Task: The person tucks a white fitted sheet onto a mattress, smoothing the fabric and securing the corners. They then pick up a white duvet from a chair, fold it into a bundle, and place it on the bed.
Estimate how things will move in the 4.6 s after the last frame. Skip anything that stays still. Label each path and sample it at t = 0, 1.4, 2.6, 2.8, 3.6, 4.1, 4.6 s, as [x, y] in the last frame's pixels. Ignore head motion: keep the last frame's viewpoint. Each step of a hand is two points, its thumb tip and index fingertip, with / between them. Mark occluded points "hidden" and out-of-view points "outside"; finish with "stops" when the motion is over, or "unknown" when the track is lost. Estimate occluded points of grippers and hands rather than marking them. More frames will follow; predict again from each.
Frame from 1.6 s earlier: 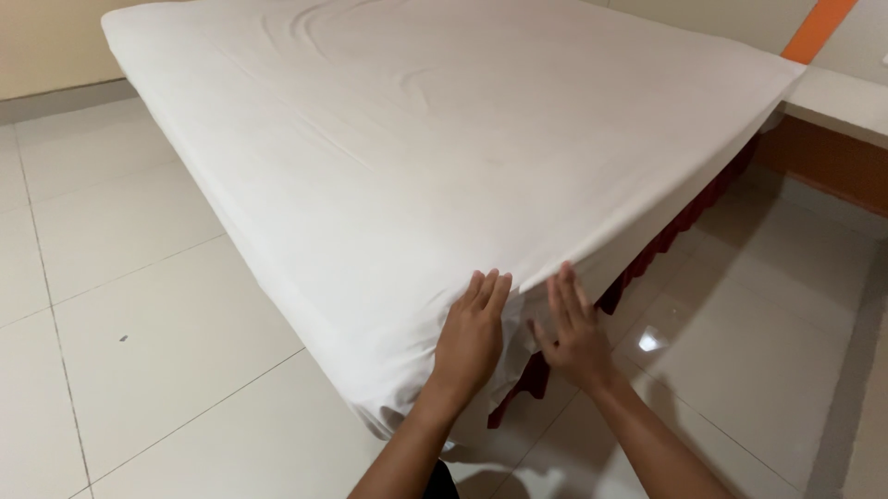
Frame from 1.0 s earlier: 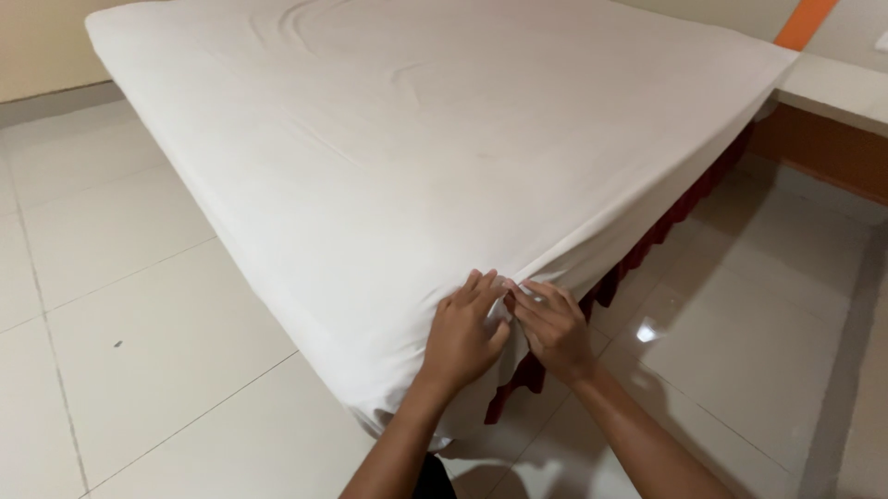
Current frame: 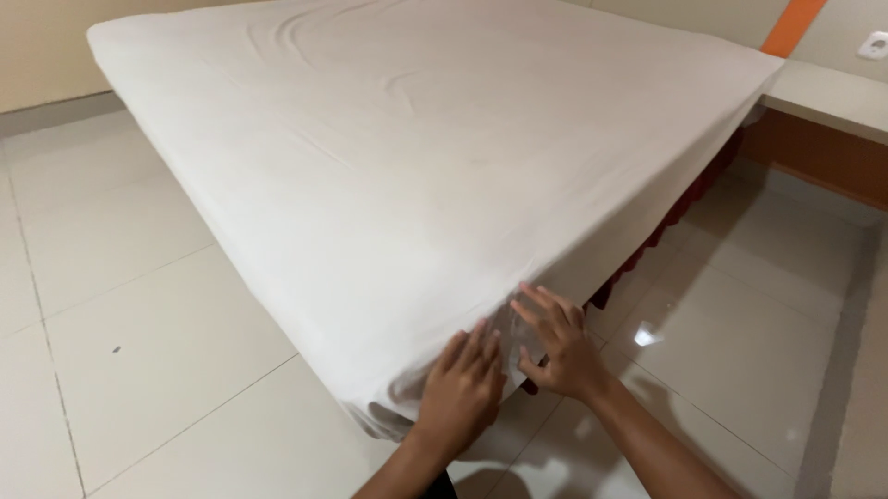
left hand: [499, 376]/[496, 343] [384, 393]/[395, 384] [464, 389]/[448, 348] [478, 355]/[491, 311] [498, 341]/[499, 326] [504, 337]/[510, 297] [537, 336]/[535, 309]
right hand: [519, 350]/[513, 303] [426, 378]/[412, 349] [490, 336]/[492, 288] [502, 328]/[517, 276] [533, 320]/[515, 291] [524, 325]/[515, 295] [557, 331]/[556, 269]

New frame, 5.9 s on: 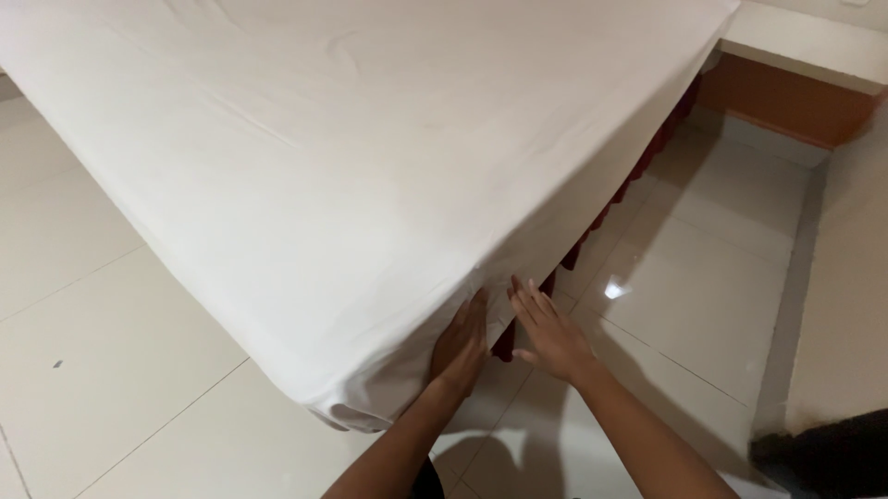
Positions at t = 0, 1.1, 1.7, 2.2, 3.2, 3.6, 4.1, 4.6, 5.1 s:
white fitted sheet: [368, 139] [383, 145] [372, 136] [372, 132] [361, 132] [372, 125] [370, 72] [407, 108] [407, 108]
left hand: [478, 360]/[480, 310] [520, 378]/[529, 354] [463, 290]/[447, 247] [411, 305]/[404, 271] [333, 296]/[320, 266] [324, 255]/[304, 223] [306, 240]/[287, 210] [244, 306]/[240, 234] outside
right hand: [516, 356]/[513, 294] [567, 339]/[538, 301] [508, 265]/[518, 218] [428, 302]/[415, 271] [380, 267]/[388, 219] [380, 271]/[388, 222] [364, 261]/[373, 208] [316, 215]/[317, 160] outside

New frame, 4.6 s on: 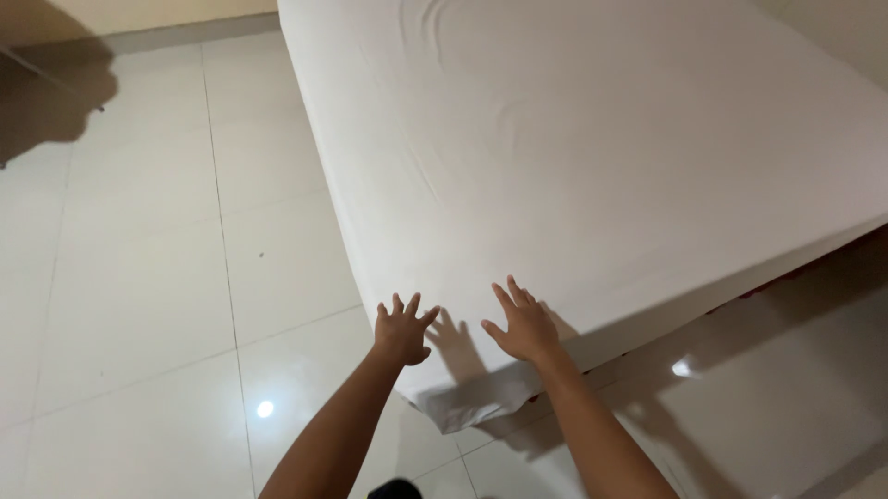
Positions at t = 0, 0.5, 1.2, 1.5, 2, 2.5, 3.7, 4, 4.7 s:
left hand: [426, 353]/[435, 306] [351, 275]/[341, 213] [252, 144]/[233, 82] [269, 89]/[253, 34] outside outside outside outside outside
right hand: [483, 327]/[495, 287] [476, 284]/[495, 225] [481, 162]/[504, 107] [485, 110]/[504, 59] [458, 20]/outside outside outside outside outside

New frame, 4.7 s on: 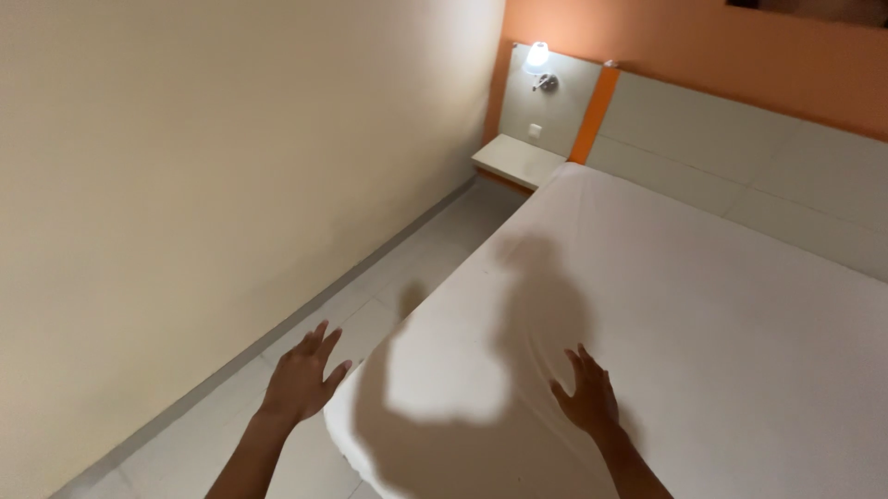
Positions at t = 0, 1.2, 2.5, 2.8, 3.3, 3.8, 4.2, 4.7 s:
white fitted sheet: [610, 340] [610, 340] [610, 340] [610, 340] [610, 340] [613, 447] stops
left hand: [346, 363]/[335, 330] [383, 236]/[387, 218] [404, 225]/[414, 214] [416, 231]/[426, 222] [423, 263]/[434, 259] [437, 326]/[453, 321] [452, 351]/[467, 344] [461, 351]/[467, 352]
right hand: [552, 381]/[570, 349] [512, 300]/[538, 283] [480, 299]/[506, 293] [475, 303]/[499, 299] [457, 316]/[478, 316] [450, 353]/[479, 356] [460, 367]/[475, 362] [465, 372]/[475, 363]

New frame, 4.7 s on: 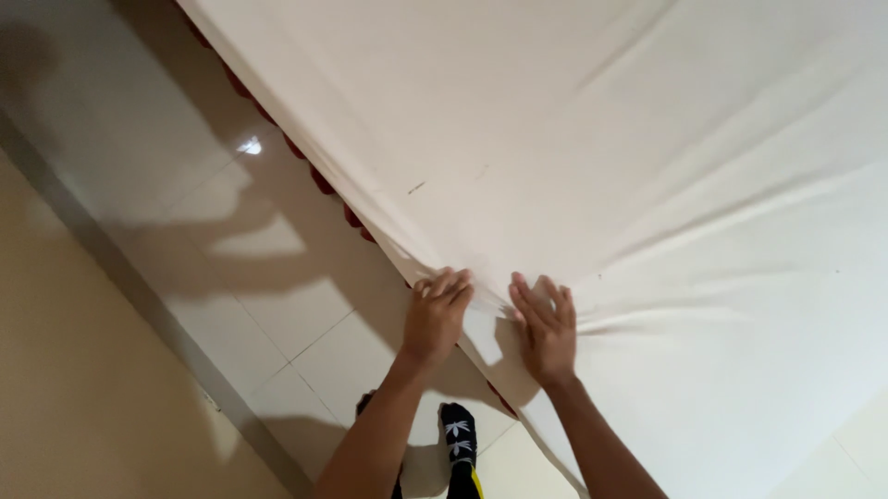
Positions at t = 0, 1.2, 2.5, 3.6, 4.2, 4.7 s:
white fitted sheet: [583, 159] [547, 179] [528, 164] [512, 188] [511, 201] [510, 207]
left hand: [463, 297]/[469, 286] [506, 304]/[509, 288] [511, 333]/[512, 290] [496, 308]/[500, 292] [488, 303]/[486, 291] [518, 344]/[522, 320]
right hand: [518, 311]/[512, 286] [531, 316]/[534, 289] [534, 320]/[544, 279] [523, 308]/[524, 280] [517, 327]/[517, 294] [535, 346]/[538, 317]

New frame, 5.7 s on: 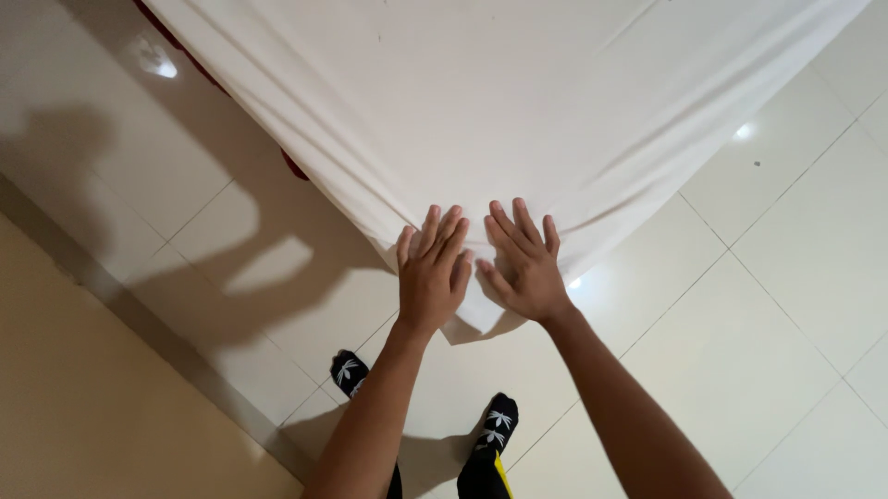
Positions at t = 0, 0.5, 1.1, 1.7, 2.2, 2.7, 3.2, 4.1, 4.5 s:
white fitted sheet: [479, 104] [476, 113] [482, 112] [490, 116] [505, 119] [487, 132] [459, 121] [445, 85] [427, 68]
left hand: [468, 253]/[466, 222] [481, 274]/[483, 254] [481, 270]/[482, 263] [476, 275]/[478, 269] [475, 276]/[479, 267] [461, 290]/[465, 281] [434, 307]/[438, 284] [406, 286]/[415, 262] [402, 292]/[410, 271]
right hand: [486, 255]/[489, 216] [494, 265]/[497, 237] [498, 268]/[493, 250] [495, 276]/[491, 254] [482, 300]/[491, 256] [464, 311]/[477, 265] [445, 302]/[454, 260] [424, 286]/[418, 264] [427, 277]/[413, 262]

